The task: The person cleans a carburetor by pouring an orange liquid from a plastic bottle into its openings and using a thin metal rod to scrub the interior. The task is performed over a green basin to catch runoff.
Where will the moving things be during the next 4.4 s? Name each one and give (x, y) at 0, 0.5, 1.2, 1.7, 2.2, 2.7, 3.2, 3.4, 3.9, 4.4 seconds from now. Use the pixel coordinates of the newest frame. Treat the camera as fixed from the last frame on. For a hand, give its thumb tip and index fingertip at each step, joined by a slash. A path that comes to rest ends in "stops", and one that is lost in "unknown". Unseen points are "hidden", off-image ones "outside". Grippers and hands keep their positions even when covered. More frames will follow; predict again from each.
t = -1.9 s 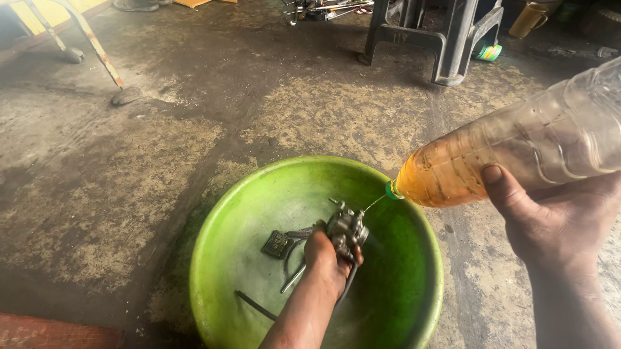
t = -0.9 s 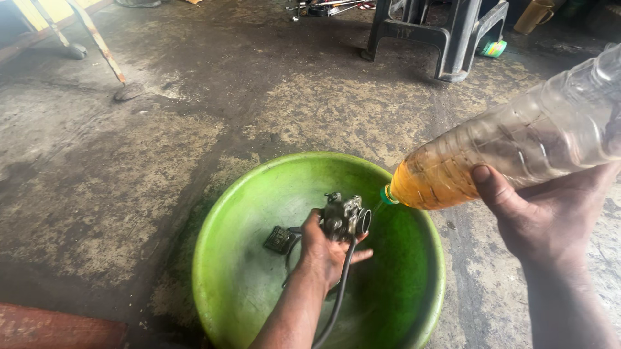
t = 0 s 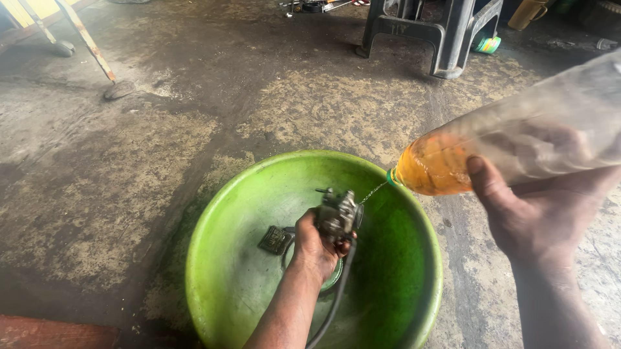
metal carburetor with black hose: (338, 215) (350, 224) (350, 221) (359, 222) (345, 213) (344, 218) (341, 211) (298, 205) (286, 198) (273, 176)
plastic bottle of orange liquid with green cap: (509, 134) (506, 135) (501, 134) (501, 135) (495, 133) (501, 138) (517, 173) (504, 196) (511, 216) (500, 213)
left hand: (320, 208)/(340, 213) (339, 203)/(342, 207) (342, 206)/(347, 204) (358, 222)/(353, 210) (348, 209)/(340, 204) (320, 198)/(343, 210) (317, 201)/(332, 193) (275, 193)/(287, 188) (263, 183)/(282, 192) (239, 159)/(258, 164)
right hand: (479, 173)/(597, 135) (479, 173)/(582, 123) (473, 178)/(580, 127) (466, 175)/(573, 122) (460, 180)/(568, 124) (469, 171)/(540, 126) (545, 159)/(552, 168) (532, 197)/(496, 201) (534, 232)/(496, 238) (299, 239)/(304, 226)

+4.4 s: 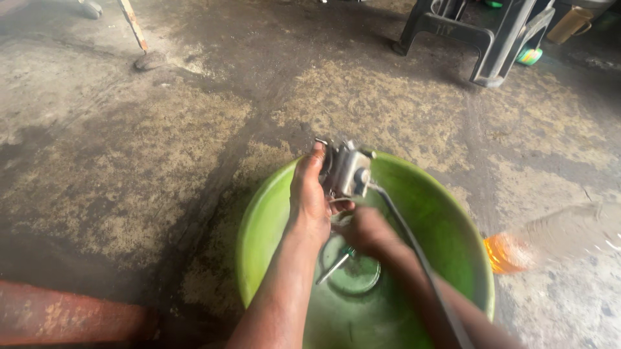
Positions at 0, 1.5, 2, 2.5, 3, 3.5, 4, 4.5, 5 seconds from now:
metal carburetor with black hose: (344, 171) (346, 176) (367, 200) (400, 223) (400, 229) (397, 223) (388, 216) (400, 229) (402, 228)
thin metal scrubbing rod: hidden hidden hidden (428, 226) (427, 208) (423, 208) (443, 208) (424, 198) (430, 195)
left hand: (316, 150)/(326, 155) (319, 156)/(341, 155) (345, 177)/(367, 181) (384, 200)/(407, 209) (390, 204)/(408, 221) (377, 202)/(398, 215) (369, 196)/(392, 205) (384, 205)/(406, 224) (385, 207)/(406, 225)
right hand: (341, 232)/(345, 220) (350, 224)/(352, 223) (408, 263)/(407, 261) (433, 242)/(431, 223) (435, 233)/(436, 219) (432, 232)/(431, 222) (454, 237)/(450, 215) (433, 224)/(432, 210) (440, 220)/(437, 206)

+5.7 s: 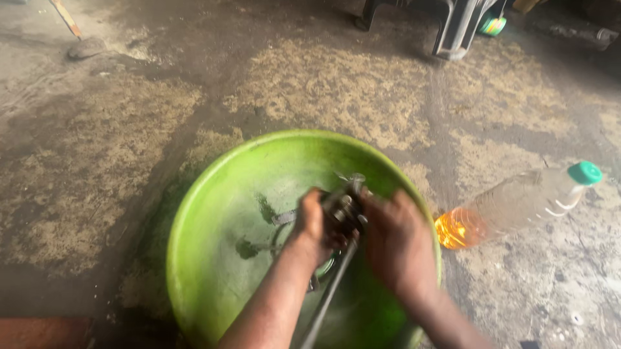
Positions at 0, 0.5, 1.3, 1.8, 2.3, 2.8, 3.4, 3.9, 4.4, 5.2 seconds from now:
metal carburetor with black hose: (343, 210) (344, 201) (341, 204) (348, 216) (341, 212) (347, 214) (347, 226) (345, 227) (347, 225) (351, 217)
thin metal scrubbing rod: (358, 187) (362, 195) (363, 201) (359, 193) (376, 192) (367, 206) (367, 215) (366, 216) (368, 216) (377, 209)
left hand: (325, 190)/(350, 207) (323, 185)/(348, 201) (313, 186)/(348, 195) (331, 184)/(349, 199) (326, 182)/(342, 202) (323, 176)/(356, 203) (336, 176)/(356, 206) (337, 179)/(349, 201) (336, 176)/(351, 207) (335, 176)/(350, 186)
right hand: (372, 219)/(366, 199) (366, 225)/(366, 201) (381, 238)/(368, 203) (373, 223)/(363, 200) (391, 206)/(391, 176) (379, 210)/(375, 206) (383, 215)/(373, 207) (378, 218)/(370, 208) (383, 214)/(372, 206) (383, 209)/(376, 203)

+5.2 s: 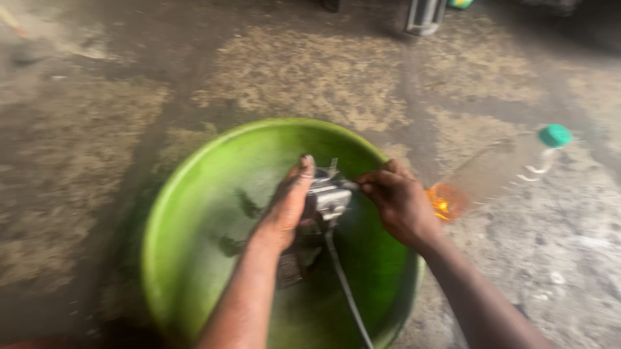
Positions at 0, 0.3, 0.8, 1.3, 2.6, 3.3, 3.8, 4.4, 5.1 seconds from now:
metal carburetor with black hose: (327, 197) (331, 192) (326, 188) (315, 174) (309, 190) (314, 182) (313, 180) (314, 172) (315, 173)
thin metal scrubbing rod: (352, 186) (351, 183) (349, 182) (338, 188) (361, 174) (337, 182) (345, 169) (352, 189) hidden
left hand: (306, 156)/(325, 166) (315, 157)/(331, 164) (316, 161)/(327, 160) (305, 154)/(316, 152) (266, 162)/(308, 159) (284, 158)/(305, 155) (280, 156)/(305, 153) (282, 154)/(313, 152) (284, 155)/(307, 153)
right hand: (359, 186)/(351, 180) (355, 186)/(345, 182) (359, 188)/(352, 181) (351, 190)/(344, 184) (358, 181)/(363, 172) (332, 196)/(333, 185) (344, 178)/(348, 172) (319, 202)/(325, 197) (331, 194)/(336, 189)

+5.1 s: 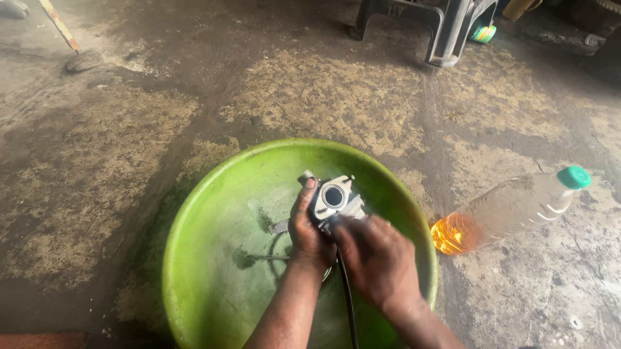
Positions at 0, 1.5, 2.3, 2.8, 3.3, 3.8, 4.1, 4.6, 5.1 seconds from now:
metal carburetor with black hose: (336, 203) (327, 205) (328, 202) (316, 190) (318, 194) (361, 208) (361, 210) (343, 195) (349, 192)
plastic bottle of orange liquid with green cap: (507, 211) (507, 211) (507, 211) (507, 211) (523, 217) (540, 167) (552, 154) stops
thin metal scrubbing rod: hidden (356, 208) (348, 245) (343, 263) stops
left hand: (308, 183)/(329, 182) (297, 182)/(328, 179) (298, 177)/(327, 177) (263, 172)/(304, 165) (307, 176)/(324, 180) (366, 212)/(354, 194) (362, 203)/(353, 192) (361, 204)/(332, 186) (368, 210)/(341, 177)
right hand: (351, 224)/(357, 219) (354, 222)/(356, 213) (348, 227)/(349, 219) (426, 232)/(424, 194) (527, 188)/(506, 203) (526, 164)/(543, 148) (528, 162)/(592, 128) (498, 175)/(554, 137) (489, 173)/(542, 130)

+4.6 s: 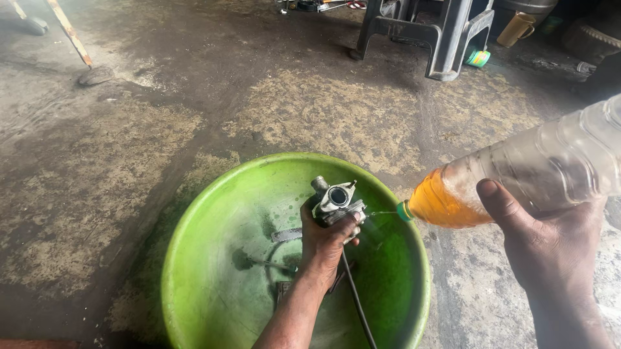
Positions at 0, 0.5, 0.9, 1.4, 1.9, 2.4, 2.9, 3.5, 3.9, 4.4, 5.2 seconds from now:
metal carburetor with black hose: (340, 207) (345, 204) (344, 200) (343, 199) (352, 200) (342, 198) (322, 203) (336, 208) (336, 204) (348, 206) (330, 210)
plastic bottle of orange liquid with green cap: (519, 170) (511, 165) (515, 170) (513, 172) (505, 173) (497, 174) (512, 174) (513, 173) (513, 172) (519, 172) (528, 172)
left hand: (357, 216)/(329, 198) (363, 221)/(337, 189) (356, 218)/(335, 189) (350, 217)/(333, 180) (361, 222)/(340, 187) (347, 210)/(335, 186) (324, 202)/(318, 192) (335, 205)/(338, 197) (335, 204)/(334, 196) (355, 223)/(337, 189) (309, 197)/(330, 198)
right hand: (483, 188)/(535, 154) (474, 185)/(523, 147) (474, 185)/(521, 146) (483, 187)/(520, 149) (481, 187)/(510, 156) (475, 193)/(509, 157) (477, 188)/(503, 154) (484, 189)/(511, 153) (473, 190)/(503, 157) (486, 191)/(510, 153) (485, 189)/(524, 150)

